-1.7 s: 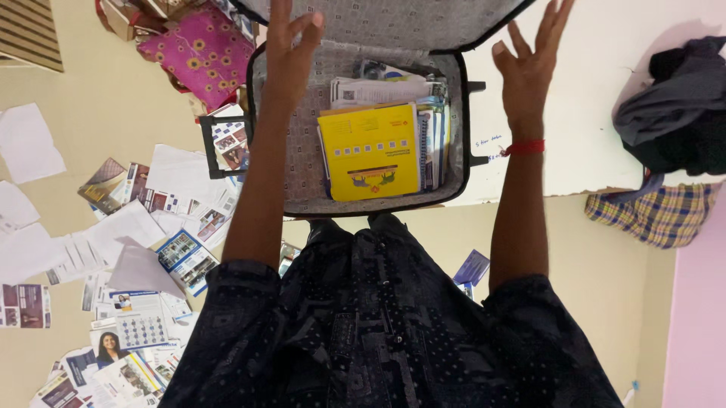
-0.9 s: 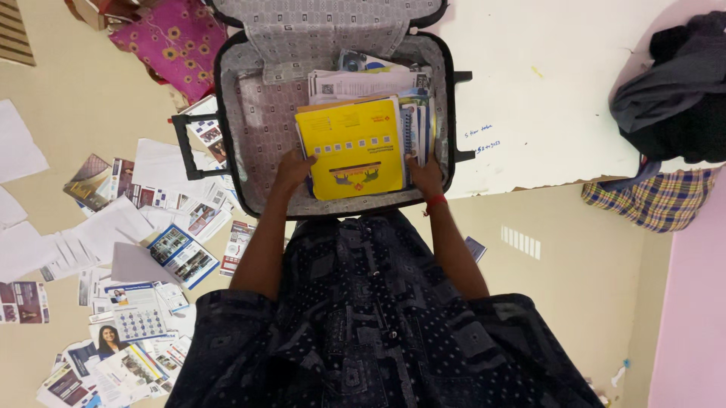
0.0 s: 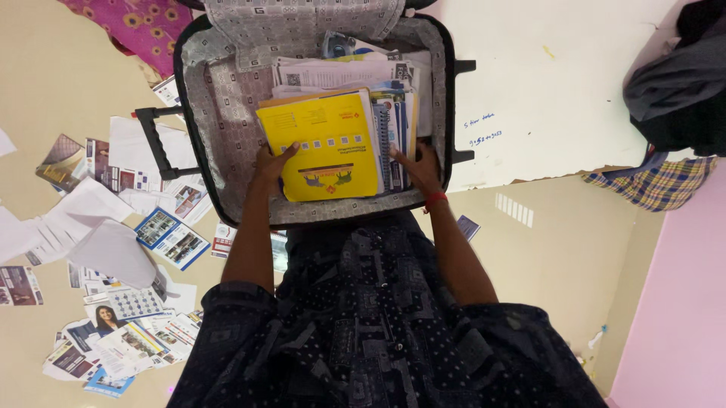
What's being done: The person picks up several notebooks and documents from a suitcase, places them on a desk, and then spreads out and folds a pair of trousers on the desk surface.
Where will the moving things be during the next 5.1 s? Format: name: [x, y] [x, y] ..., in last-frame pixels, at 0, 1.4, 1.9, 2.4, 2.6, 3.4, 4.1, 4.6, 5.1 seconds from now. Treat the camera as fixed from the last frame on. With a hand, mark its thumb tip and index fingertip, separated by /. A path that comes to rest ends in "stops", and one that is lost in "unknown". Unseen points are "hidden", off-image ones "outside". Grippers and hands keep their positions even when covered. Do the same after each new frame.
stack of notebooks and papers with yellow cover: [338, 130] [417, 145] [589, 65] outside outside outside stops
thick book with white printed pages: hidden hidden [385, 92] [385, 92] [385, 92] [385, 92] [385, 92] [381, 86] [361, 130]
blue and yellow pens: hidden hidden [382, 159] [382, 159] [382, 159] [382, 159] [395, 170] [392, 166] [392, 196]
left hand: [297, 145]/[288, 143] [368, 156]/[366, 135] [559, 69]/[549, 49] outside [504, 30]/outside [344, 137]/[340, 131] [337, 139]/[324, 127] [351, 105]/[338, 111] [344, 153]/[320, 135]
right hand: [393, 154]/[399, 150] [465, 183]/[478, 170] [626, 94]/[627, 84] [574, 11]/[582, 8] [550, 46]/[564, 35] [408, 145]/[406, 145] [403, 141]/[401, 139] [407, 120]/[402, 128] [395, 146]/[392, 156]

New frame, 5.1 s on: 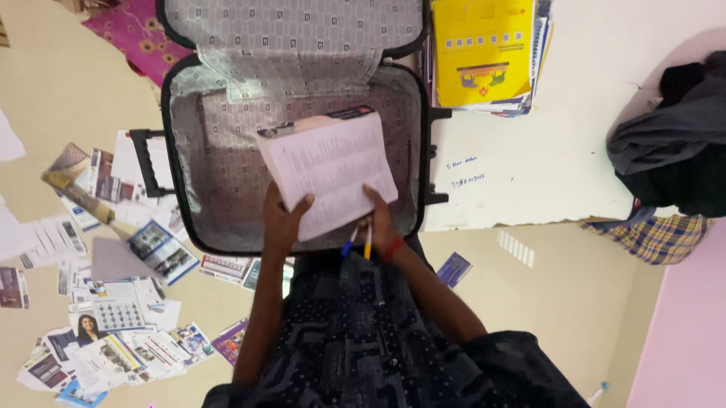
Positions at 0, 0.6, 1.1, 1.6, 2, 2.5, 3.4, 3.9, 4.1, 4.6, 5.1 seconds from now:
thick book with white printed pages: [329, 172] [504, 93] [497, 41] stops
blue and yellow pens: [360, 236] [497, 179] [491, 159] [475, 135] stops
left hand: [309, 193]/[290, 174] [480, 105]/[468, 92] [466, 104]/[463, 67] [398, 241]/[396, 231] [349, 267]/[328, 247] [376, 271]/[368, 265] [501, 266]/[491, 266] [529, 246]/[515, 246] [560, 234]/[547, 235] [601, 213]/[586, 212] [638, 217]/[626, 217]
right hand: [366, 187]/[363, 197] [534, 129]/[519, 134] [503, 109]/[497, 115] [496, 121]/[489, 119] [467, 187]/[464, 182] [482, 285]/[479, 281] [562, 326]/[554, 321] [596, 315]/[588, 309] [633, 316]/[624, 310] outside outside

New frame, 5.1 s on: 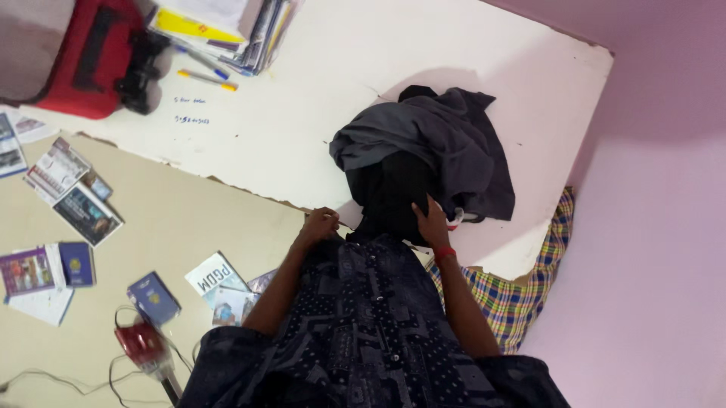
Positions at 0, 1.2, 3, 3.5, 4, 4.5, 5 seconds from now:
dark grey trousers: [431, 138] [510, 173] [385, 141] [245, 105] [264, 132] [403, 167] [395, 175]
black garment: [395, 195] [443, 246] [503, 231] stops
left hand: [338, 214]/[337, 216] [460, 186]/[467, 172] [313, 124]/[311, 110] [103, 105]/[120, 103] [188, 145]/[194, 152] [370, 185]/[374, 173] [381, 196]/[375, 196]
right hand: [411, 204]/[425, 192] [477, 277]/[484, 272] [414, 208]/[423, 195] [374, 216]/[375, 215] [373, 214]/[386, 190] [418, 209]/[428, 197] [393, 209]/[397, 184]

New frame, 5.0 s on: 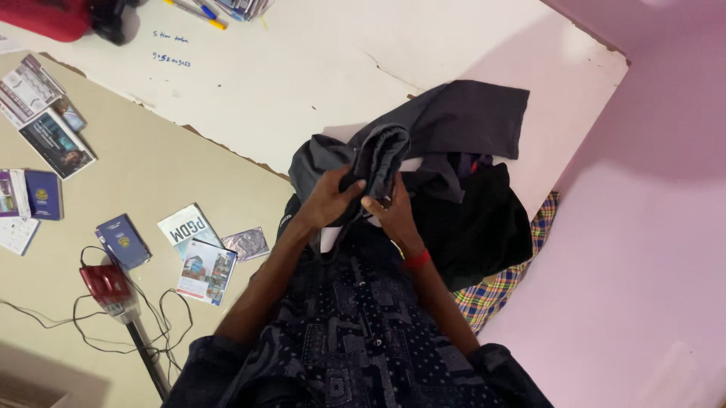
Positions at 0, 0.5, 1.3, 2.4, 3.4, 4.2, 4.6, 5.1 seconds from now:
dark grey trousers: [380, 159] [352, 153] [313, 161] [335, 140] [343, 150] [332, 146] [351, 164] [378, 66]
left hand: [358, 180]/[354, 179] [271, 142]/[275, 127] [280, 135]/[287, 138] [222, 102]/[235, 90] [258, 158]/[278, 145] [308, 196]/[337, 137] [275, 164]/[290, 131] outside
right hand: [368, 196]/[377, 171] [391, 164]/[388, 162] [304, 214]/[302, 197] [399, 194]/[405, 188] [347, 199]/[353, 181] [332, 179]/[346, 147] [387, 219]/[395, 193] [583, 84]/[602, 41]

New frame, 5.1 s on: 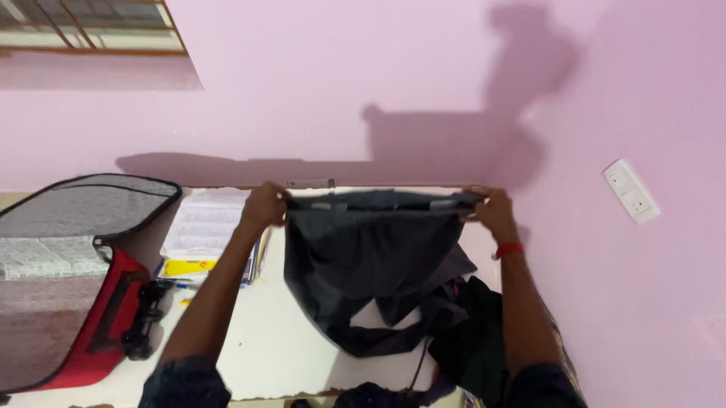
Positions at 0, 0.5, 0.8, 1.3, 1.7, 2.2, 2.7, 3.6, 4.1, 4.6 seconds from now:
dark grey trousers: [374, 255] [518, 64] [409, 245] [377, 302] [373, 304] [377, 300] [374, 304] [302, 314] [295, 323] [289, 322]
left hand: [289, 209]/[291, 199] [326, 56]/[326, 33] [290, 273]/[306, 256] [290, 365]/[293, 353] [297, 359]/[298, 352] [305, 370]/[301, 361] [276, 351]/[274, 343] [188, 341]/[190, 332] [180, 368]/[179, 359] [182, 359]/[186, 354]
right hand: [476, 210]/[468, 192] outside [478, 320]/[470, 301] [411, 383]/[414, 369] [389, 404]/[402, 396] [400, 388]/[403, 389] [390, 394]/[394, 391] outside outside outside

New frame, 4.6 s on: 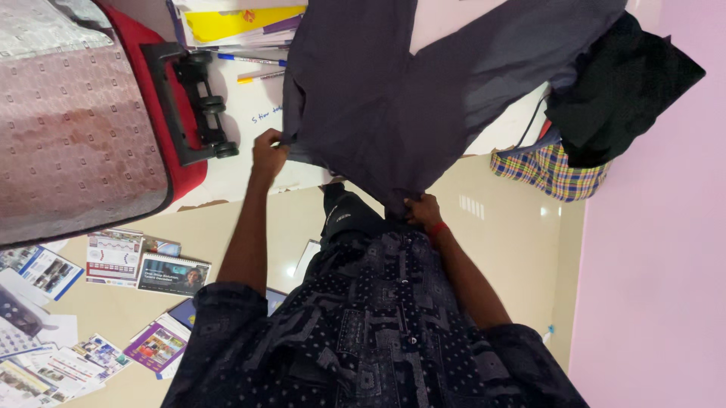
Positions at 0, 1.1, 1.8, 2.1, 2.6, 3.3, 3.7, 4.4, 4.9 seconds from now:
stack of notebooks and papers with yellow cover: [240, 20] [240, 20] [240, 20] [240, 20] [240, 20] [240, 20] [240, 20] [240, 20] outside
dark grey trousers: [399, 88] [389, 79] [382, 65] stops
black garment: [622, 93] [622, 93] [622, 93] [601, 79] [641, 70] [623, 61] stops
left hand: [286, 148]/[287, 142] [399, 172]/[389, 156] [463, 162]/[451, 156] [463, 167]/[445, 162] [461, 157]/[445, 154] [391, 189]/[382, 191] [357, 173]/[334, 190] [281, 99]/[262, 97] [307, 165]/[287, 171]
right hand: [405, 200]/[410, 202] [393, 186]/[384, 178] [688, 82]/[706, 84] [603, 101]/[637, 90] [572, 89]/[579, 78] [492, 119]/[499, 122] [401, 92]/[399, 86] [254, 62]/[255, 51] [243, 20]/[241, 10]

